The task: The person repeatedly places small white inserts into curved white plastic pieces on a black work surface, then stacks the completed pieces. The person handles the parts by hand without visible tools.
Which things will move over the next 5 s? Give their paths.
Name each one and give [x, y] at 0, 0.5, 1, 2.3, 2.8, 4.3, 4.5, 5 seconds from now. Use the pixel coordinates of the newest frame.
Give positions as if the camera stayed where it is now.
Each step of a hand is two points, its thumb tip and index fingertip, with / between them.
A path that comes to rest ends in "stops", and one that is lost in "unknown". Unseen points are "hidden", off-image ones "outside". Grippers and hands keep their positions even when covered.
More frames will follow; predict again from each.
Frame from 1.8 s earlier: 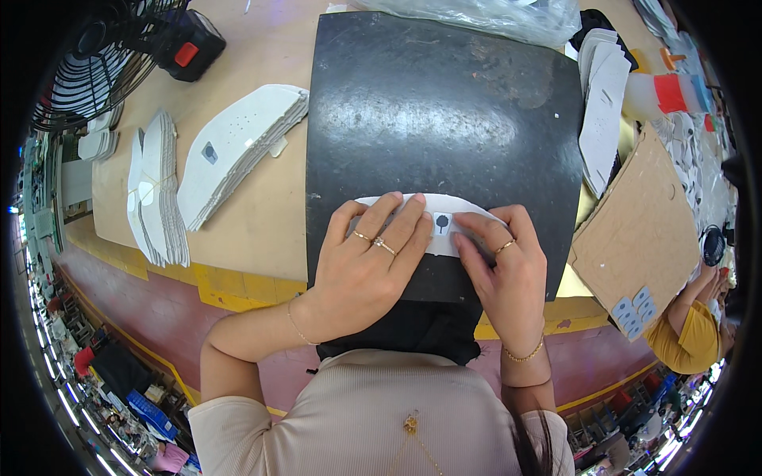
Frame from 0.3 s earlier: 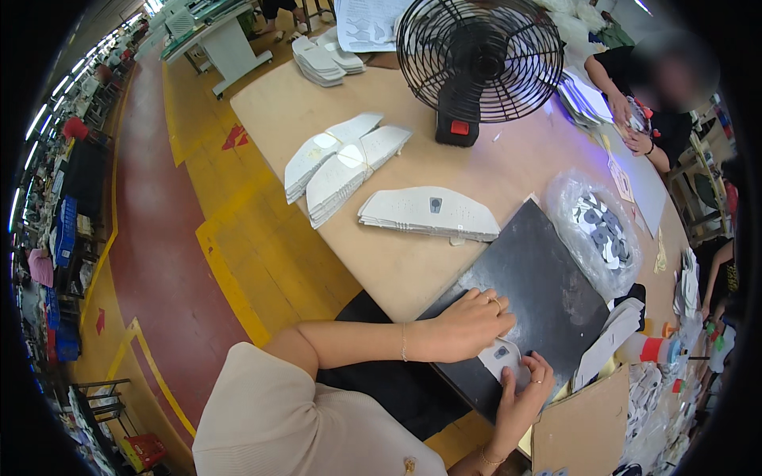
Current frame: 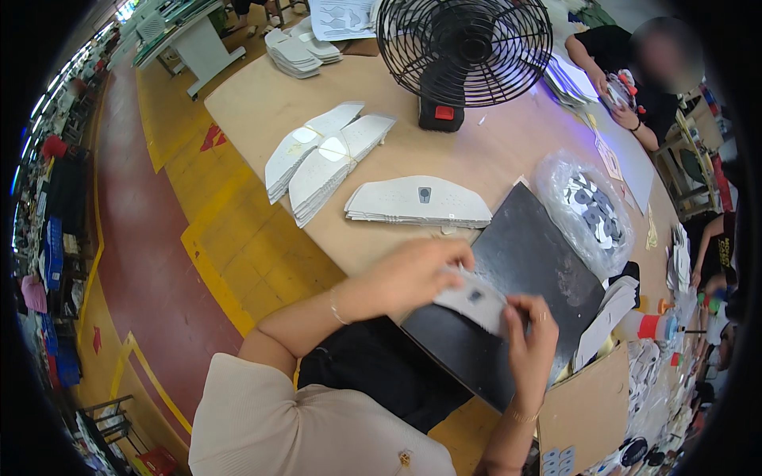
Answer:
curved white piece with gray insert: [474, 299] [413, 191] [428, 188] stops
rubber-banded bundle of white pieces: [292, 55] [292, 55] [309, 68] [464, 293] [494, 349] [504, 351] [503, 344] [504, 358]
left hand: [459, 279]/[459, 265] [301, 63]/[290, 71] [301, 51]/[292, 59] [465, 258]/[525, 288] [471, 387]/[499, 309] [502, 363]/[504, 309] [490, 343]/[491, 297] [479, 372]/[495, 329]
right hand: [509, 308]/[510, 303] [479, 207]/[489, 185] [496, 218]/[499, 216] [519, 346]/[526, 335] [502, 374]/[511, 364] [494, 387]/[517, 378] [478, 388]/[521, 358] [473, 384]/[528, 366]

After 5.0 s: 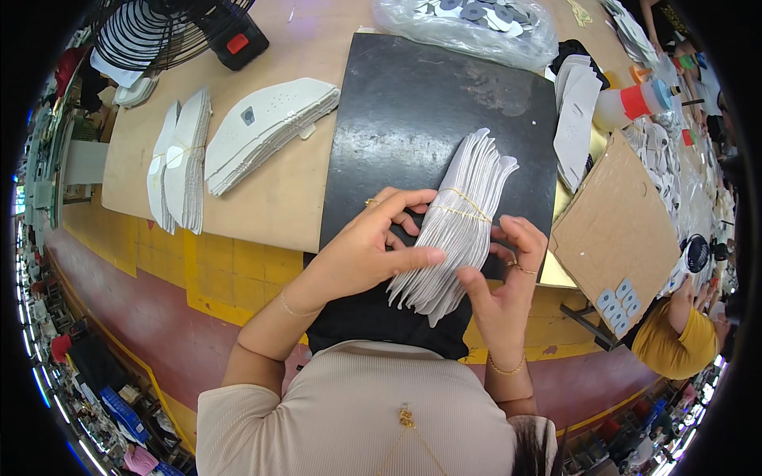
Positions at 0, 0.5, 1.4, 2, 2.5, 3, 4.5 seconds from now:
rubber-banded bundle of white pieces: [458, 223] [457, 220] [538, 209] [556, 231] [520, 238] [523, 220] [404, 145]
left hand: [436, 255]/[431, 195] [420, 251]/[432, 196] [405, 199]/[416, 161] [417, 200]/[430, 156] [418, 204]/[433, 160] [422, 201]/[436, 157] [440, 204]/[406, 113]
right hand: [444, 270]/[498, 216] [442, 271]/[497, 202] [507, 197]/[471, 106] [500, 206]/[463, 95] [500, 211]/[465, 100] [502, 208]/[472, 98] [497, 218]/[524, 157]

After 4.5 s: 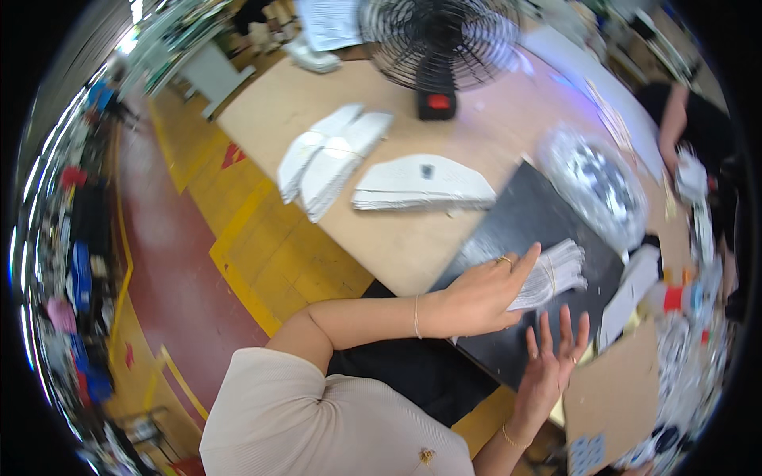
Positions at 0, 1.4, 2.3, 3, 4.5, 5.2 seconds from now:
curved white piece with gray insert: [426, 174] [426, 174] [426, 174] hidden [421, 186] [422, 201]
rubber-banded bundle of white pieces: [542, 277] [281, 72] stops
loose stack of curved white pieces: [424, 186] [424, 186] [424, 186] [424, 186] [416, 195] [423, 204]
small white label: hidden hidden hidden [454, 198] [405, 187] hidden
left hand: [510, 318]/[522, 240] [270, 66]/[274, 72] [417, 172]/[414, 164] [451, 202]/[453, 155] [421, 177]/[419, 169] [419, 209]/[417, 170]
right hand: [546, 345]/[581, 310] [505, 295]/[502, 286] [492, 302]/[492, 293] [485, 303]/[483, 294] [484, 293]/[487, 276] [533, 349]/[537, 335]

